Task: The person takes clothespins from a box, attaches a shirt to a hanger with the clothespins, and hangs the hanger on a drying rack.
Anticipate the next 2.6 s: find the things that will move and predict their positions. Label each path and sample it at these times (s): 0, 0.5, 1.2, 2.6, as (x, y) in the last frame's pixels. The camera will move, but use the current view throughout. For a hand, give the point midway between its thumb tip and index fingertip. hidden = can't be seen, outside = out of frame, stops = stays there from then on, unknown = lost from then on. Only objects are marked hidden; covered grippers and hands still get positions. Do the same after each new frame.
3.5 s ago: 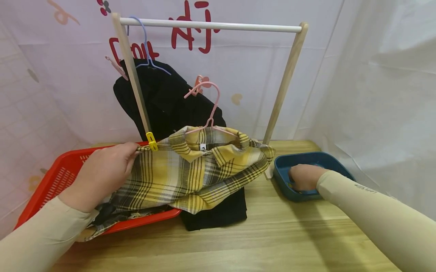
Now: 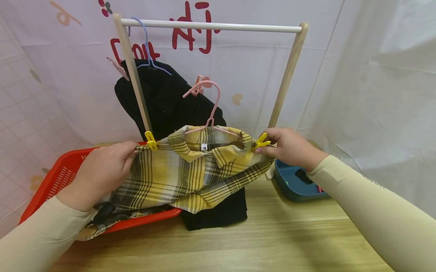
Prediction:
pink hanger: (211, 119) (210, 120) (201, 129) (209, 113)
yellow clothespin: (151, 140) (152, 140) (163, 157) (155, 136)
left hand: (134, 157) (146, 149) (164, 159) (148, 136)
right hand: (259, 151) (259, 151) (257, 153) (266, 142)

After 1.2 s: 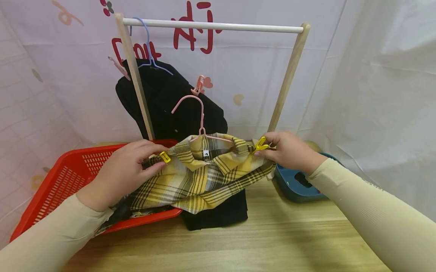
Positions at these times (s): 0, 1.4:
pink hanger: (202, 130) (210, 114)
yellow clothespin: (164, 157) (157, 137)
left hand: (165, 160) (150, 136)
right hand: (258, 154) (267, 143)

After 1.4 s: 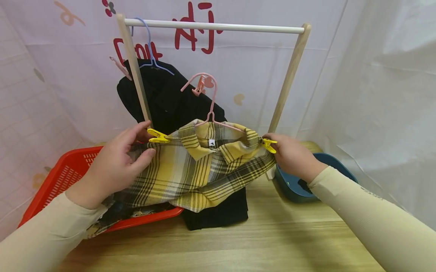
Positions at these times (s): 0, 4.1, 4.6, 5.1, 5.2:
yellow plaid shirt: (194, 170) hidden hidden (258, 171) (259, 170)
pink hanger: (211, 114) hidden hidden (308, 90) (307, 91)
yellow clothespin: (158, 137) hidden hidden (258, 103) (258, 103)
yellow clothespin: (269, 145) hidden hidden (360, 134) (360, 134)
left hand: (152, 136) (368, 125) (371, 125) unknown

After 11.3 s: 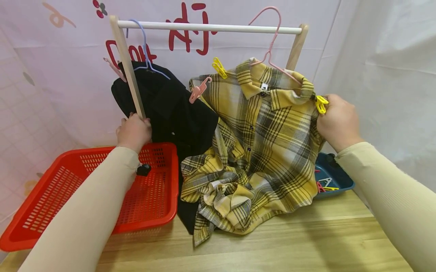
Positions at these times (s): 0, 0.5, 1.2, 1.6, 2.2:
yellow plaid shirt: (253, 149) (254, 150) (261, 152) (267, 153) (270, 156)
left hand: (144, 120) (145, 123) (152, 123) (161, 114) (170, 113)

